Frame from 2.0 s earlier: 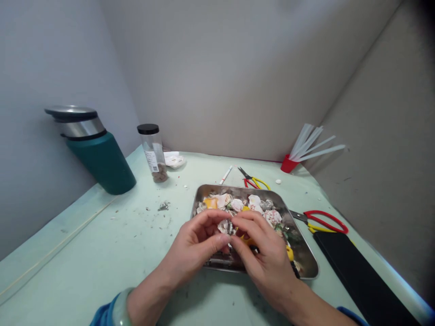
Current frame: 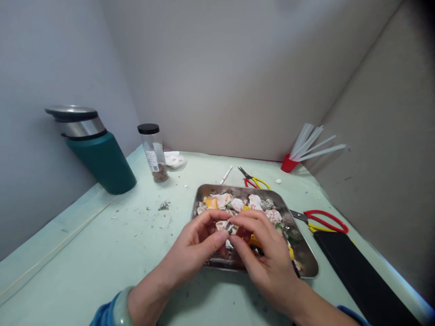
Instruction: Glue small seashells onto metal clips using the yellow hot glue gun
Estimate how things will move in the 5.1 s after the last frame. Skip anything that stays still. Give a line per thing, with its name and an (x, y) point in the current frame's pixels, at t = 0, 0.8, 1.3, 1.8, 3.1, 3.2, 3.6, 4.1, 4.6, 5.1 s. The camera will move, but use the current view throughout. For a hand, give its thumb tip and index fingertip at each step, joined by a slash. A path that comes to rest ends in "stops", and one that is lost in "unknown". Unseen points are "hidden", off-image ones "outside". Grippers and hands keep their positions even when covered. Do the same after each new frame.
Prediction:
left hand: (230, 231)/(232, 220) (234, 237)/(234, 219) (234, 235)/(231, 219) (232, 233)/(231, 217) (235, 238)/(229, 212) (234, 236)/(229, 216) (231, 234)/(231, 219) (233, 235)/(231, 221) (234, 239)/(233, 217) (231, 229)/(226, 219)

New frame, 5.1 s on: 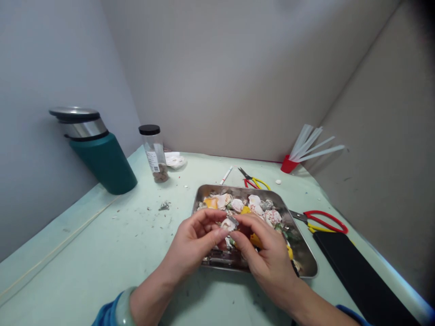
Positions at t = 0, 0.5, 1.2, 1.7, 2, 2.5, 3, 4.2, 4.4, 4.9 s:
left hand: (230, 229)/(225, 219) (224, 221)/(224, 219) (227, 226)/(224, 217) (230, 229)/(229, 213) (235, 235)/(233, 216) (235, 237)/(231, 220) (232, 231)/(233, 219) (232, 232)/(233, 217) (232, 231)/(233, 217) (228, 230)/(232, 214)

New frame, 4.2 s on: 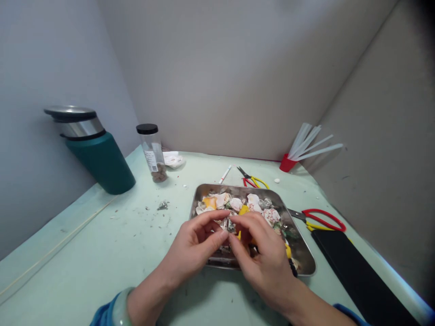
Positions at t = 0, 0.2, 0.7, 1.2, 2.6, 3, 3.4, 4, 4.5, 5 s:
metal clip with small seashells: (228, 225) (228, 226) (224, 225) (223, 222) (215, 217) (216, 216) (217, 217) (217, 218) (218, 216) (219, 219)
yellow hot glue gun: (243, 234) (243, 234) (243, 234) (243, 234) (269, 234) (270, 235) (271, 236) (273, 238) stops
left hand: (230, 232)/(231, 216) (230, 231)/(232, 217) (227, 229)/(230, 213) (225, 224)/(228, 210) (208, 211)/(220, 204) (212, 214)/(219, 202) (212, 211)/(222, 204) (213, 213)/(221, 204) (215, 216)/(219, 201) (213, 215)/(224, 205)
right hand: (235, 235)/(229, 222) (235, 235)/(229, 222) (233, 234)/(230, 224) (243, 218)/(244, 216) (265, 259)/(244, 240) (267, 262)/(244, 242) (269, 262)/(246, 242) (270, 265)/(244, 243) (271, 267)/(247, 245) (272, 263)/(246, 243)

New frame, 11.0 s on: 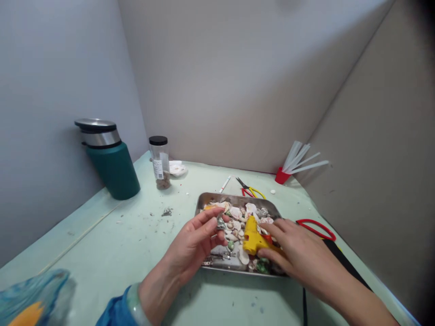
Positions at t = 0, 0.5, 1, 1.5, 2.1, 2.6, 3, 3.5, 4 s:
yellow hot glue gun: (257, 241) (251, 218) stops
left hand: (218, 218)/(225, 209) (222, 221)/(226, 211) (227, 225)/(226, 213) (230, 228)/(227, 214) (230, 229)/(226, 217) (228, 232)/(227, 218) (227, 233)/(229, 214) (229, 235)/(232, 214) (227, 230)/(231, 216)
right hand: (261, 244)/(260, 232) (232, 230)/(227, 225) (230, 222)/(230, 226) (231, 223)/(228, 225) (232, 224)/(228, 223) (230, 225)/(227, 225) (231, 226)/(225, 228) (232, 224)/(229, 233) (232, 224)/(230, 231)

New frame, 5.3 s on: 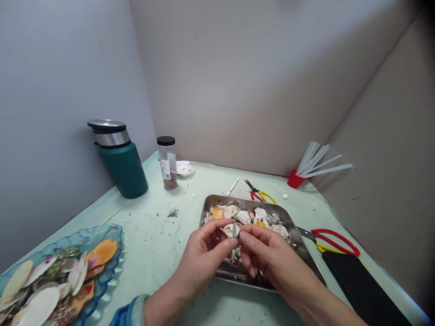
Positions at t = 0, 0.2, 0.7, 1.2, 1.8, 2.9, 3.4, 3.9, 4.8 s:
left hand: (238, 239)/(235, 223) (238, 239)/(235, 220) (238, 241)/(236, 221) (236, 236)/(237, 225) (237, 236)/(236, 226) (229, 228)/(237, 222) (229, 227)/(237, 223) (238, 235)/(241, 224) (238, 237)/(242, 227)
right hand: (238, 231)/(235, 240) (245, 231)/(240, 230) (241, 239)/(237, 227) (243, 239)/(235, 227) (244, 241)/(235, 229) (245, 239)/(236, 229) (246, 236)/(239, 238) (246, 235)/(243, 243) (244, 237)/(242, 246)

